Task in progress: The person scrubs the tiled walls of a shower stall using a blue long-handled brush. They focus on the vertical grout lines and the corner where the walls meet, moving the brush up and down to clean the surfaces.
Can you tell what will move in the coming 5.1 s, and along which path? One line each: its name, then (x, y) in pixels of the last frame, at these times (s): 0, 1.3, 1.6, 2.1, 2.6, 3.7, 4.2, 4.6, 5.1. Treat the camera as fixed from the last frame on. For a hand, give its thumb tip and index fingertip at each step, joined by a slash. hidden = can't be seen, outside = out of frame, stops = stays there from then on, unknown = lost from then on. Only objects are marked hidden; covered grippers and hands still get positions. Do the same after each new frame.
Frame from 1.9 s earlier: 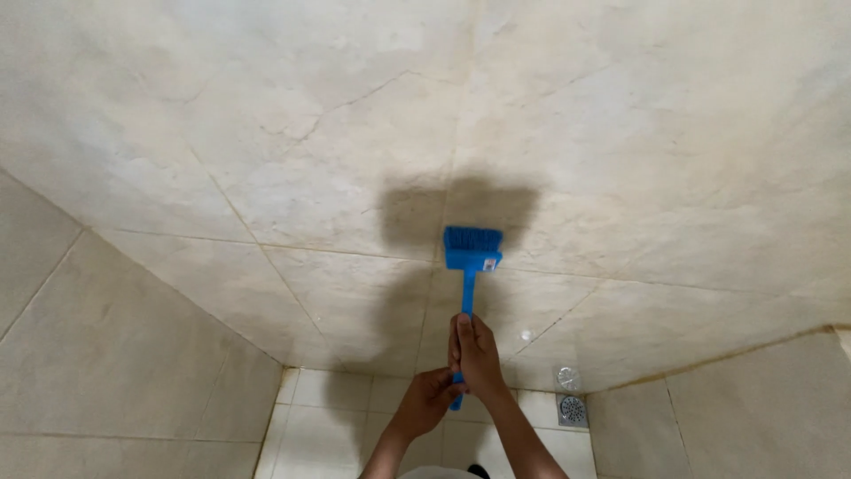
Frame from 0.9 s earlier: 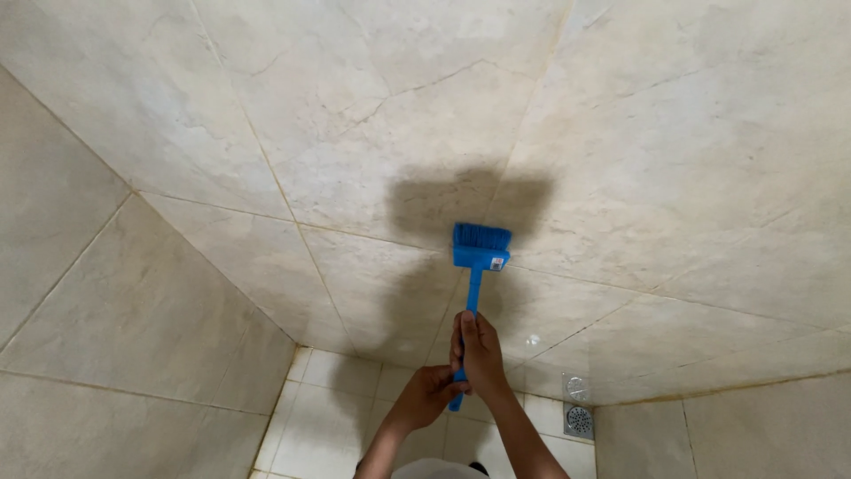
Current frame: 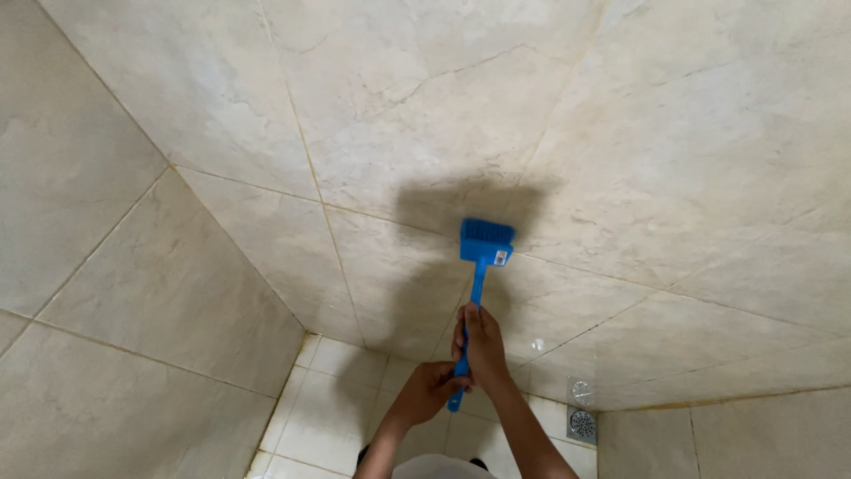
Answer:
blue long-handled brush: (477, 283) (461, 297) (443, 302) (430, 274) (434, 272) (411, 272) (402, 273) stops
left hand: (467, 380)/(469, 385) (440, 394)/(443, 402) (425, 396)/(431, 401) (423, 374)/(429, 381) (425, 359)/(430, 370) (390, 360)/(390, 374) (386, 365)/(390, 383) stops
right hand: (473, 303)/(458, 320) (455, 312)/(440, 327) (437, 317)/(423, 331) (425, 291)/(411, 309) (428, 289)/(415, 305) (400, 288)/(386, 304) (395, 289)/(382, 306) stops

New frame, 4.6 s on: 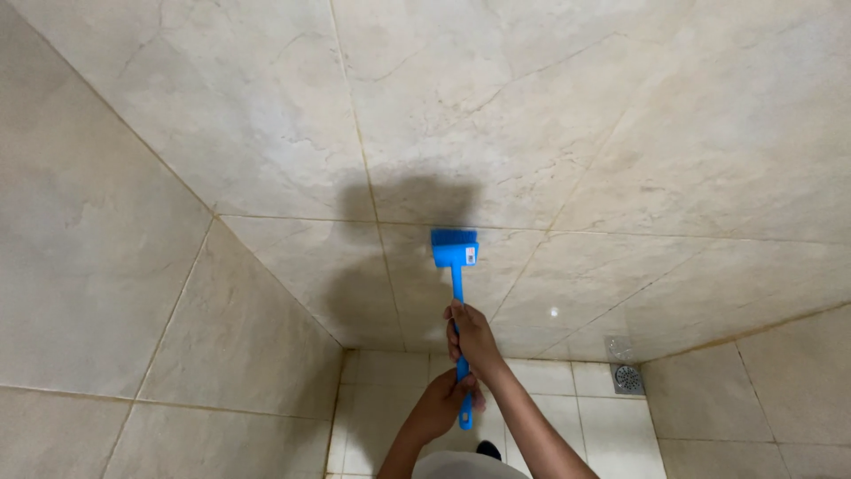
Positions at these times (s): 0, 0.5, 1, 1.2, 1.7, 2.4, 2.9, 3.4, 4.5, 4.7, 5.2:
blue long-handled brush: (457, 287) (460, 283) (454, 284) (452, 272) (450, 281) (457, 271) (457, 277) (459, 274) (460, 271) (465, 267) (468, 270)
left hand: (470, 375)/(477, 394) (468, 374)/(477, 389) (468, 372)/(476, 388) (469, 366)/(476, 380) (470, 370)/(478, 386) (472, 365)/(481, 378) (472, 373)/(480, 382) (473, 370)/(482, 378) (473, 364)/(486, 371) stops

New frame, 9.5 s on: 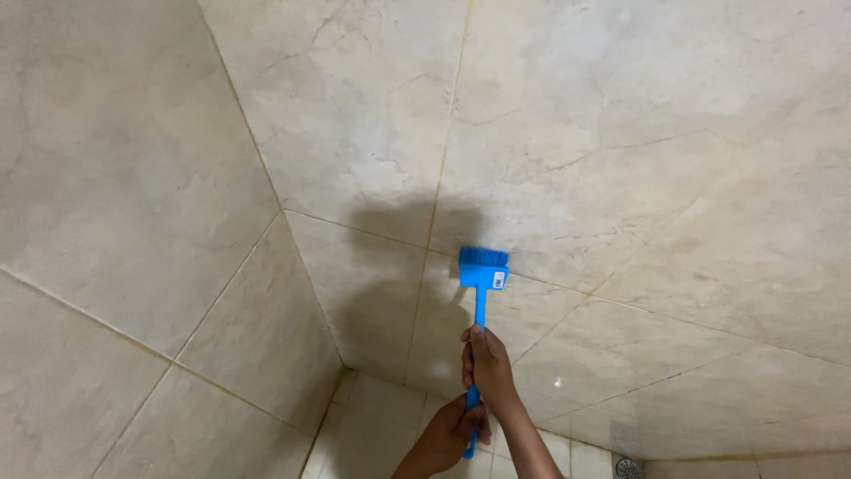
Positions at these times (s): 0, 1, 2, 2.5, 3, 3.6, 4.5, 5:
blue long-handled brush: (480, 309) (477, 306) (479, 309) (474, 310) (471, 309) (467, 312) (464, 325) (468, 325)
left hand: (478, 405)/(483, 418) (474, 405)/(484, 414) (481, 405)/(486, 416) (475, 408)/(481, 416) (473, 403)/(478, 415) (470, 411)/(474, 422) (458, 425)/(464, 429) (459, 419)/(465, 420)
right hand: (477, 326)/(464, 342) (473, 323)/(461, 339) (475, 325)/(464, 339) (470, 326)/(459, 340) (467, 325)/(456, 341) (463, 330)/(452, 345) (459, 338)/(447, 355) (462, 339)/(450, 354)

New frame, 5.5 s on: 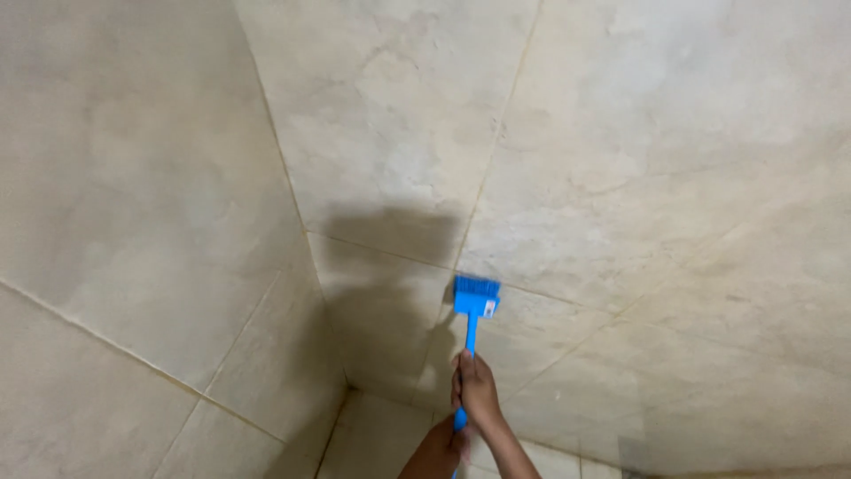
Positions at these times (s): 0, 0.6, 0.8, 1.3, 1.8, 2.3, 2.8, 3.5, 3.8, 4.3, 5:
blue long-handled brush: (471, 335) (474, 326) (478, 329) (459, 329) (442, 301) (439, 281) (425, 274) (406, 267) (407, 276) (376, 260) (374, 259)
left hand: (466, 427)/(470, 429) (466, 418)/(468, 425) (470, 423)/(471, 433) (455, 413)/(459, 417) (449, 394)/(452, 391) (445, 377)/(449, 379) (444, 371)/(447, 374) (430, 358)/(432, 360) (433, 366)/(436, 363) (401, 341)/(409, 343) (404, 347)/(408, 343)
right hand: (467, 351)/(455, 366) (470, 340)/(456, 353) (474, 344)/(459, 358) (453, 347)/(441, 363) (435, 322)/(425, 336) (432, 302)/(423, 316) (419, 295)/(412, 310) (398, 288)/(394, 303) (399, 292)/(395, 308) (372, 274)/(367, 290) (377, 270)/(370, 287)

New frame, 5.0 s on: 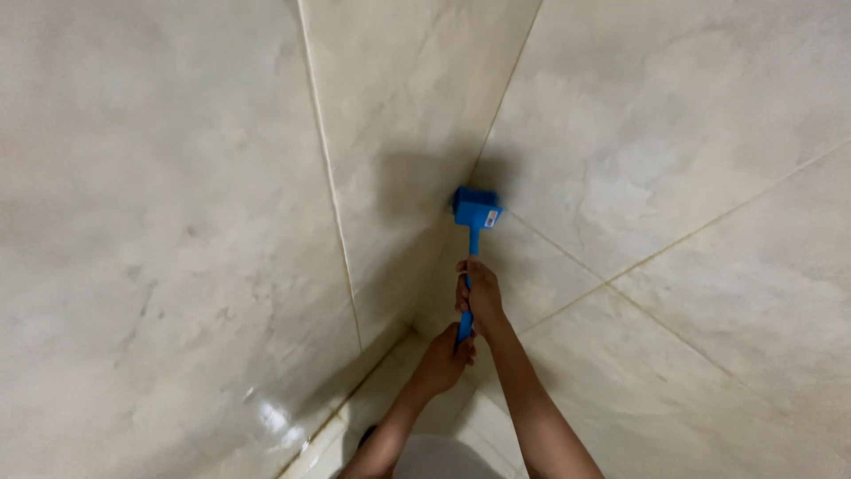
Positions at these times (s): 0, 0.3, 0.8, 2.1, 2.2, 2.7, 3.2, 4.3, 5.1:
blue long-handled brush: (473, 246) (480, 245) (478, 311) (555, 360) (555, 364) (574, 387) (575, 401) (605, 436) (620, 443)
left hand: (468, 341)/(472, 339) (470, 348)/(476, 347) (469, 401)/(468, 410) (512, 459)/(513, 458) (513, 462)/(512, 463) outside outside outside outside
right hand: (473, 258)/(459, 271) (478, 260)/(461, 274) (476, 322)/(460, 336) (543, 374)/(523, 381) (547, 378)/(526, 384) (567, 399)/(545, 403) (571, 415)/(549, 421) (613, 457)/(590, 467) (620, 461)/(596, 468)

